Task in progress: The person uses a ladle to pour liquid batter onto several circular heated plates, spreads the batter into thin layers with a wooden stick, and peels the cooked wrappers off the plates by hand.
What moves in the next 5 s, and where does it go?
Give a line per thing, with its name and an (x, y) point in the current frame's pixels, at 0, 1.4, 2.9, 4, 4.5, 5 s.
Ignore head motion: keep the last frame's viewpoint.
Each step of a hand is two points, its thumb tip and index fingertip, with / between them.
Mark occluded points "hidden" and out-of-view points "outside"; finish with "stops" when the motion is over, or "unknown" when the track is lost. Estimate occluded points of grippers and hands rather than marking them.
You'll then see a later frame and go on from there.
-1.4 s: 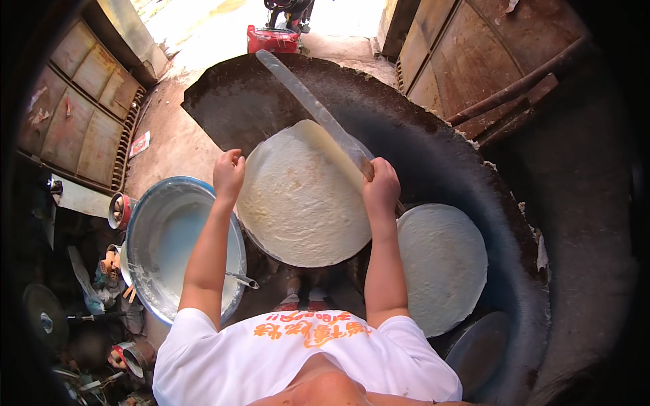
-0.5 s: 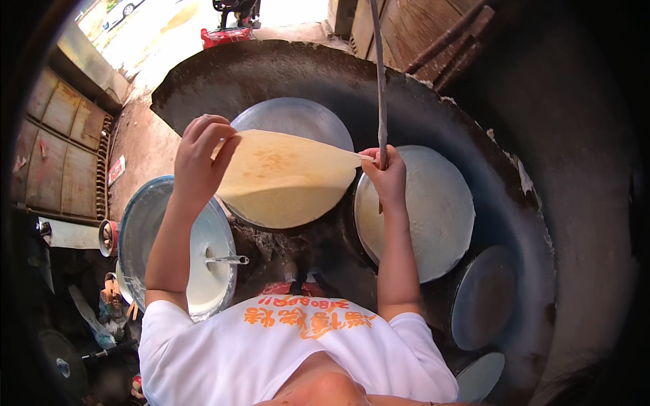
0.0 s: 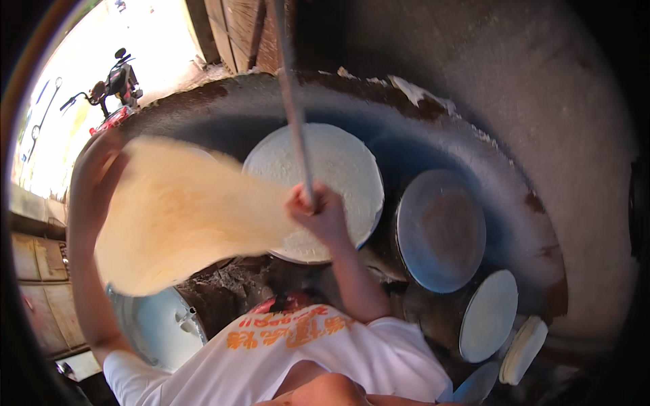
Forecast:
long flat spreading stick: (295, 117) (391, 157) (398, 280) (374, 133) (470, 266) outside
thin round wrapper with browned spots: (188, 213) (319, 226) (313, 182) (306, 211) (386, 297) outside
thin round pale wrapper: (325, 183) (297, 201) hidden hidden hidden hidden
left hand: (123, 158)/(125, 144) (271, 211)/(278, 206) (306, 243)/(308, 240) (319, 283)/(322, 276) (392, 222)/(404, 205) outside
right hand: (290, 204)/(297, 203) (367, 233)/(373, 233) (395, 330)/(407, 320) (361, 186)/(374, 190) (440, 353)/(447, 357) outside

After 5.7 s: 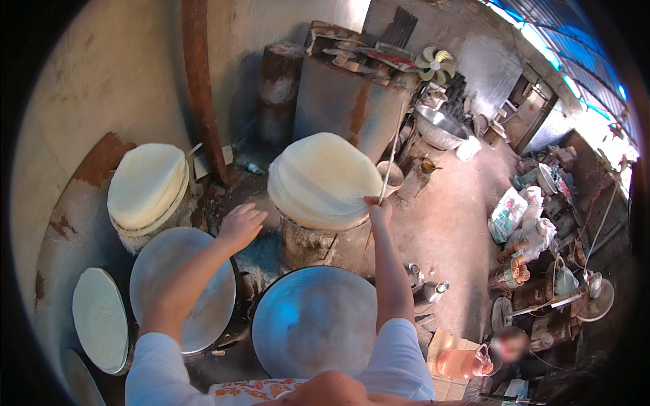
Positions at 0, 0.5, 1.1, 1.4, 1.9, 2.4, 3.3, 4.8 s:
long flat spreading stick: (391, 162) (281, 368) hidden hidden hidden hidden hidden hidden
thin round wrapper with browned spots: (325, 178) (286, 202) stops
left hand: (262, 226)/(265, 215) (174, 393)/(170, 385) unknown
right hand: (369, 201)/(369, 197) (335, 217)/(332, 213) outside unknown

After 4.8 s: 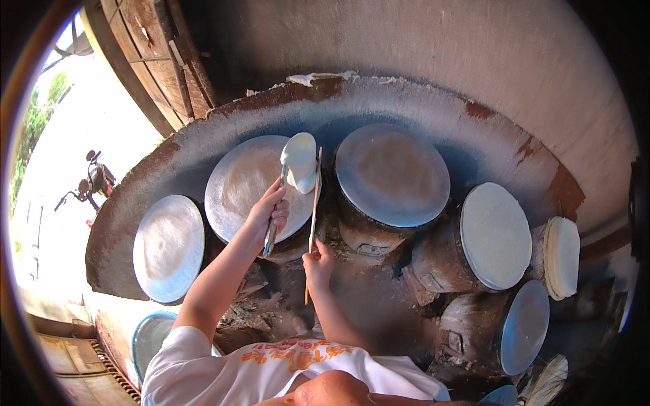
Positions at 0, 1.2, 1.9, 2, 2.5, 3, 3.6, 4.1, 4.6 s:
long flat spreading stick: (314, 218) (282, 172) (292, 155) (279, 156) (272, 151) (235, 189) (270, 179) (280, 206) (247, 256)
metal ladle: (282, 188) (222, 189) (200, 215) (201, 212) (195, 210) (195, 223) (214, 249) (202, 239) (135, 304)
left hand: (283, 189)/(284, 177) (230, 196)/(227, 183) (199, 231)/(206, 248) (203, 230)/(202, 224) (200, 226)/(191, 217) (210, 235)/(192, 232) (226, 264)/(210, 255) (207, 266)/(199, 246) (159, 314)/(144, 286)
right hand: (305, 257)/(313, 238) (296, 216)/(292, 202) (321, 182)/(313, 174) (307, 178)/(301, 174) (299, 165)/(294, 163) (276, 175)/(272, 176) (322, 175)/(308, 176) (339, 202)/(327, 200) (248, 274)/(250, 265)

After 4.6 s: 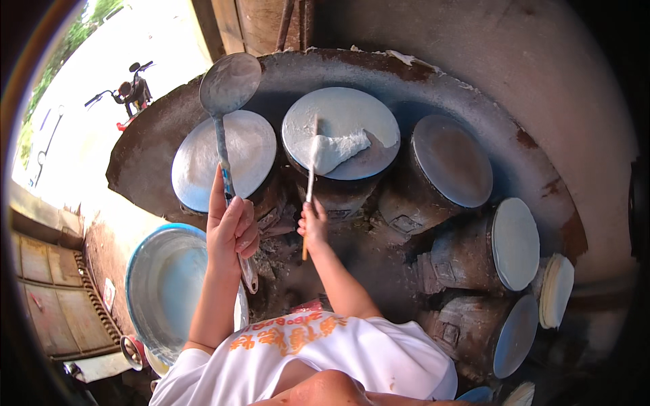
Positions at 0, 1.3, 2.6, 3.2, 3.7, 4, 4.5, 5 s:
long flat spreading stick: (310, 186) (406, 152) (327, 172) (283, 153) (267, 149) (262, 143) (230, 138) (253, 124)
metal ladle: (225, 173) (354, 121) (272, 124) (232, 154) (226, 142) (214, 146) (196, 158) (174, 172)
left hand: (236, 200)/(222, 167) (347, 127)/(354, 117) (263, 114)/(255, 136) (229, 148)/(223, 162) (224, 143)/(221, 151) (220, 149)/(214, 139) (203, 162)/(196, 152) (172, 172)/(172, 186)
right hand: (306, 204)/(309, 196) (406, 194)/(408, 186) (351, 215)/(354, 203) (293, 196)/(296, 181) (279, 194)/(277, 180) (274, 188)/(271, 173) (253, 171)/(247, 162) (268, 152)/(268, 151)

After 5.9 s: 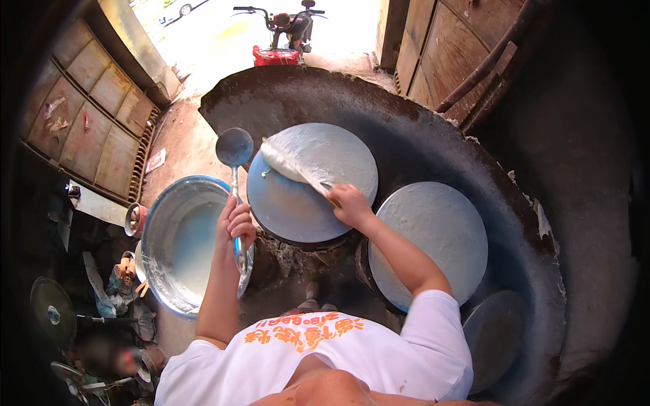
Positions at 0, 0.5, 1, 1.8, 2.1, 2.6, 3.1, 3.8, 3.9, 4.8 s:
long flat spreading stick: (307, 175) (300, 183) (308, 173) (237, 182) (258, 230) (277, 250) (313, 265) (357, 231) (360, 227) (390, 311)
metal ladle: (236, 193) (218, 193) (233, 219) (162, 207) (146, 223) (164, 235) (229, 223) (285, 195) (292, 195) (259, 218)
left hand: (232, 197)/(230, 213) (226, 209)/(220, 191) (241, 235)/(229, 215) (169, 241)/(165, 208) (150, 250)/(149, 218) (168, 267)/(168, 232) (232, 257)/(232, 219) (284, 200)/(289, 191) (294, 192)/(283, 199) (255, 212)/(238, 226)
right hand: (339, 205)/(331, 199) (345, 196)/(339, 192) (353, 200)/(343, 188) (233, 202)/(238, 197) (248, 246)/(254, 244) (271, 270)/(280, 262) (312, 291)/(316, 281) (354, 257)/(362, 248) (354, 269)/(362, 259) (317, 246)/(329, 236)

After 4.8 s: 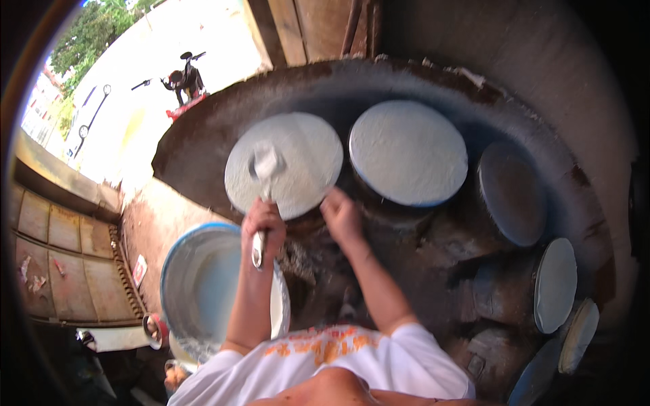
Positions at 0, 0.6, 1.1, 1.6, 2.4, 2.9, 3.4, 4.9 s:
long flat spreading stick: (417, 212) (464, 243) (518, 247) (531, 225) (536, 196) (522, 177) (517, 175) (525, 218)
metal ladle: (264, 198) (507, 176) (538, 213) (527, 189) (509, 157) (506, 166) (504, 164) (486, 192)
left hand: (258, 197)/(251, 214) (489, 171)/(505, 177) (538, 214)/(536, 213) (529, 198)/(530, 188) (510, 168)/(511, 150) (509, 181)/(506, 159) (506, 181)/(502, 158) (488, 215)/(481, 191)
right hand: (323, 203)/(327, 190) (457, 290)/(463, 275) (500, 258)/(507, 254) (511, 247)/(520, 239) (527, 231)/(531, 219) (524, 211)/(522, 199) (524, 210)/(521, 202) (538, 238)/(535, 230)

